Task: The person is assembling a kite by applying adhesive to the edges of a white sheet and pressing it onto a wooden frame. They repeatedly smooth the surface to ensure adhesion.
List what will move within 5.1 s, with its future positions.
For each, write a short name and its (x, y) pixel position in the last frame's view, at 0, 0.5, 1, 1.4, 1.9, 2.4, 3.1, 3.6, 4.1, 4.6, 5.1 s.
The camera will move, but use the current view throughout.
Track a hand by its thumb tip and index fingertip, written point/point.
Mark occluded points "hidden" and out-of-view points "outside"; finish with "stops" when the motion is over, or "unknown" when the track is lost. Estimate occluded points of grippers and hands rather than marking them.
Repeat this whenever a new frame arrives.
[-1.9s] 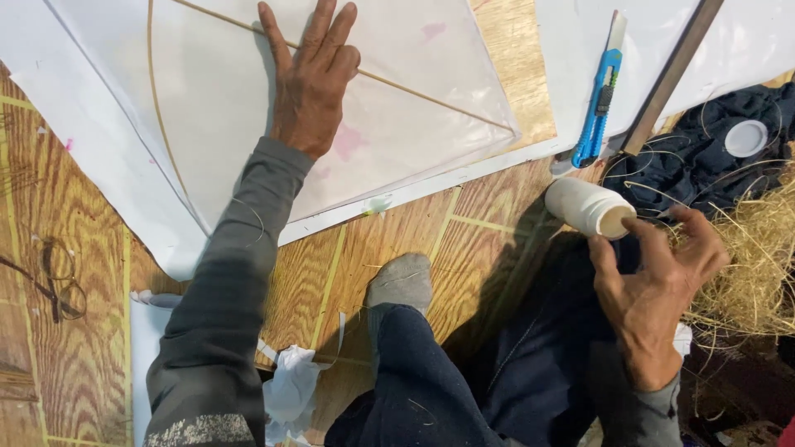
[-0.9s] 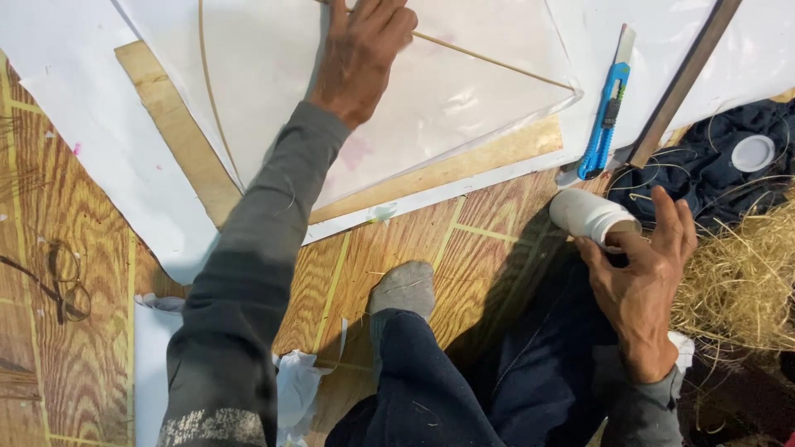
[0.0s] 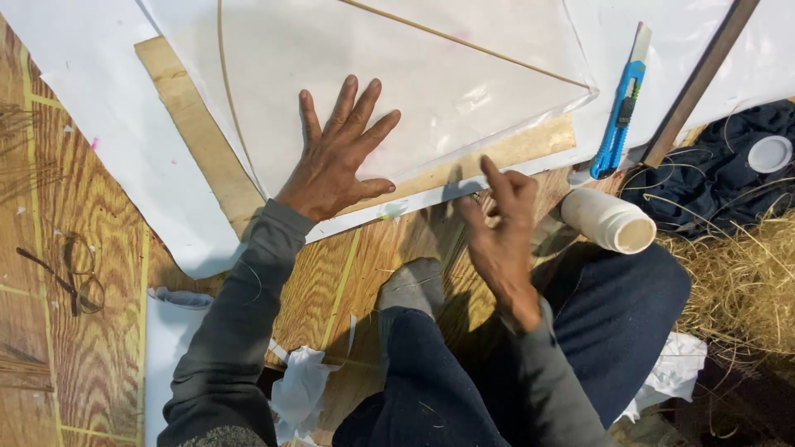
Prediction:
white diamond kite with wooden frame: (354, 43) (354, 43) (354, 43) (354, 43) (354, 43) (354, 43) (354, 43) (354, 43) (354, 43) (354, 43) (333, 52)
left hand: (392, 188)/(398, 112) (390, 188)/(398, 112) (388, 188)/(398, 111) (390, 188)/(397, 110) (389, 189)/(398, 111) (388, 190)/(397, 111) (390, 184)/(398, 111) (388, 189)/(398, 112) (390, 187)/(398, 112) (386, 187)/(395, 112) (349, 180)/(354, 139)
right hand: (464, 199)/(486, 156) (405, 203)/(405, 171) (407, 195)/(411, 161) (392, 205)/(422, 158) (400, 204)/(433, 162) (420, 193)/(447, 164) (381, 218)/(400, 178) (487, 152)/(519, 122) (406, 198)/(427, 158) (521, 180)/(541, 150) (597, 256)/(628, 244)

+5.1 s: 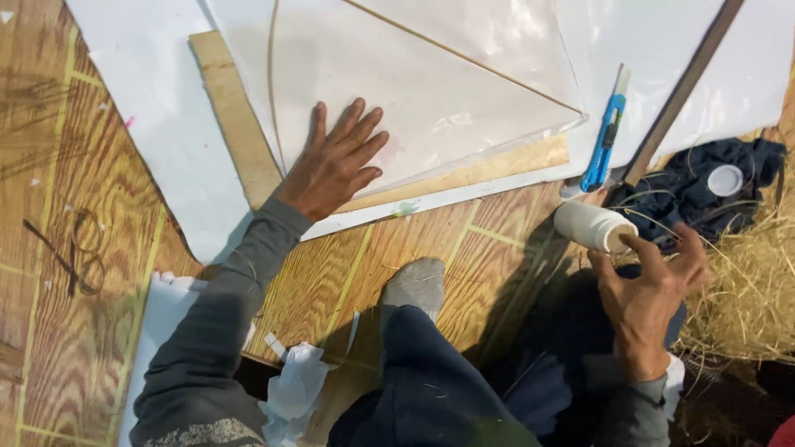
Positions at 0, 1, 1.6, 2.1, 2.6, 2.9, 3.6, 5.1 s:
left hand: (376, 172)/(387, 133) (319, 185)/(311, 147) (341, 204)/(320, 145) stops
right hand: (594, 254)/(620, 244) (576, 248)/(612, 245) (478, 233)/(496, 201) (403, 208)/(403, 178) (437, 203)/(443, 162) (425, 215)/(417, 171) (422, 210)/(420, 162) (410, 212)/(401, 175)

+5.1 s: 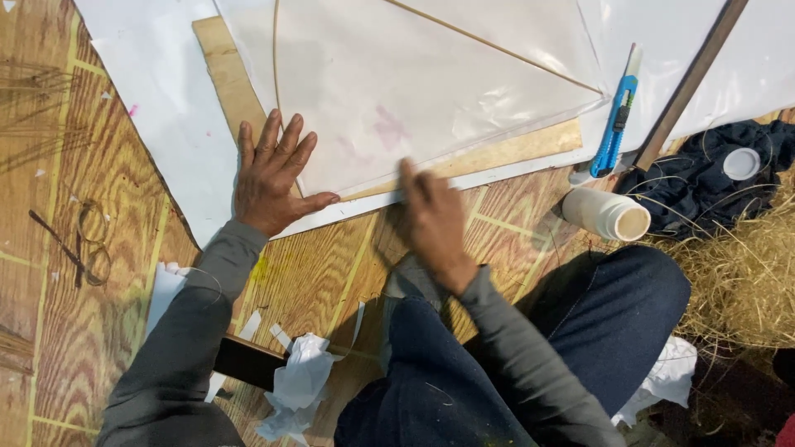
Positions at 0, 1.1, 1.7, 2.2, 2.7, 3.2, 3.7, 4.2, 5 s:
left hand: (341, 194)/(319, 134) (341, 195)/(319, 136) (316, 174)/(310, 137) (299, 168)/(304, 135) (302, 165)/(296, 130) stops
right hand: (412, 203)/(401, 165) (361, 216)/(368, 178) (588, 243)/(614, 235) (582, 239)/(619, 234) (545, 232)/(556, 213) (349, 231)/(357, 185) (340, 233)/(350, 185) (336, 243)/(316, 202) (331, 245)/(311, 206)

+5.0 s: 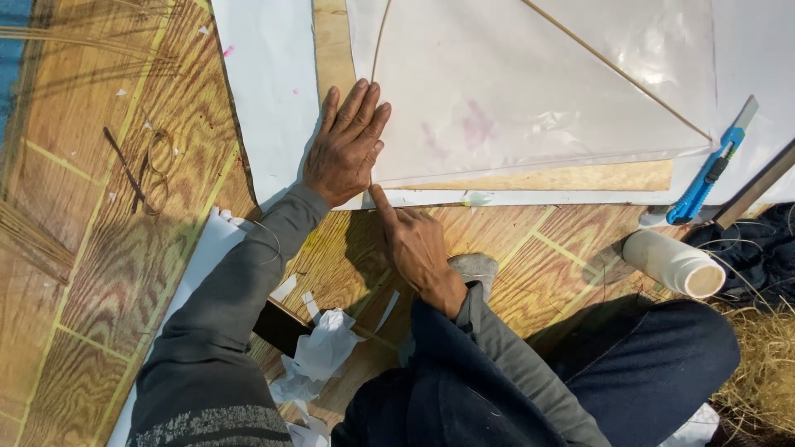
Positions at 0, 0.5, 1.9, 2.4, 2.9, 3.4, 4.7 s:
right hand: (384, 228)/(378, 185) (407, 206)/(448, 170) (643, 281)/(679, 282) (637, 282)/(681, 287) (520, 243)/(540, 201) (417, 214)/(431, 174) (415, 208)/(431, 172)

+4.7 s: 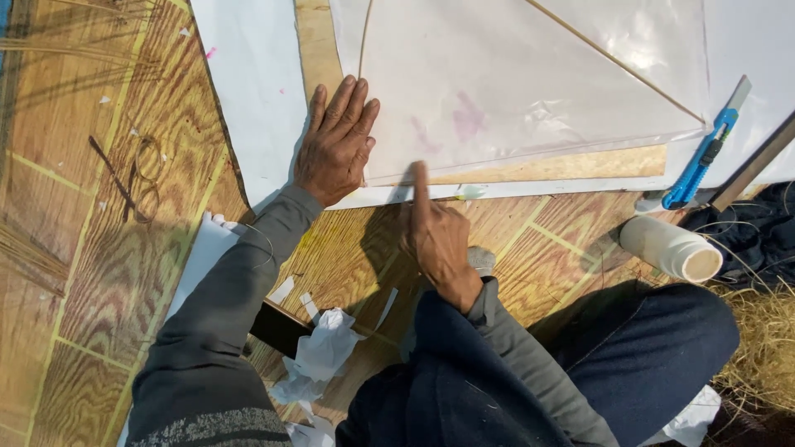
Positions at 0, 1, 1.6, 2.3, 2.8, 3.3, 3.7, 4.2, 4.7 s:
right hand: (409, 205)/(424, 168) (388, 226)/(377, 179) (396, 215)/(405, 174) (405, 200)/(449, 161) (390, 211)/(419, 169) (398, 214)/(406, 167) (529, 182)/(558, 141) (407, 214)/(413, 170) (677, 271)/(709, 272)

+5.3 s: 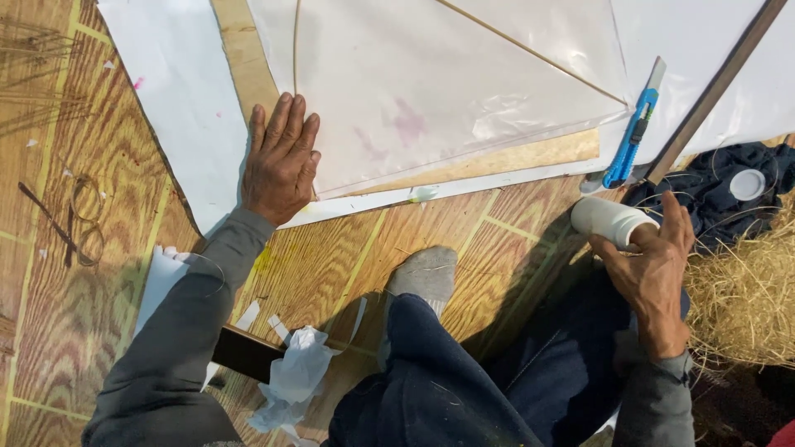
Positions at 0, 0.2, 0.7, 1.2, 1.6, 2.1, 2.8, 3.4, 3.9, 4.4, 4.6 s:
white diamond kite with wooden frame: (416, 35) (416, 35) (416, 35) (416, 35) (416, 35) (416, 35) (410, 27) (357, 15) (354, 0) stops
left hand: (318, 151)/(317, 115) (317, 151)/(317, 116) (322, 151)/(323, 114) (322, 149)/(323, 114) (321, 149)/(321, 114) (323, 150)/(324, 113) (319, 150)/(321, 113) (274, 150)/(260, 113) (506, 169)/(527, 116) (521, 152)/(532, 112) (522, 152)/(530, 113)
right hand: (596, 243)/(625, 250) (608, 243)/(637, 233) (447, 198)/(451, 158) (412, 205)/(401, 166) (375, 215)/(367, 174) (418, 200)/(411, 163) (639, 109)/(664, 97) (591, 115)/(596, 105) (593, 118)/(583, 112) (563, 147)/(606, 98) (560, 145)/(596, 98)

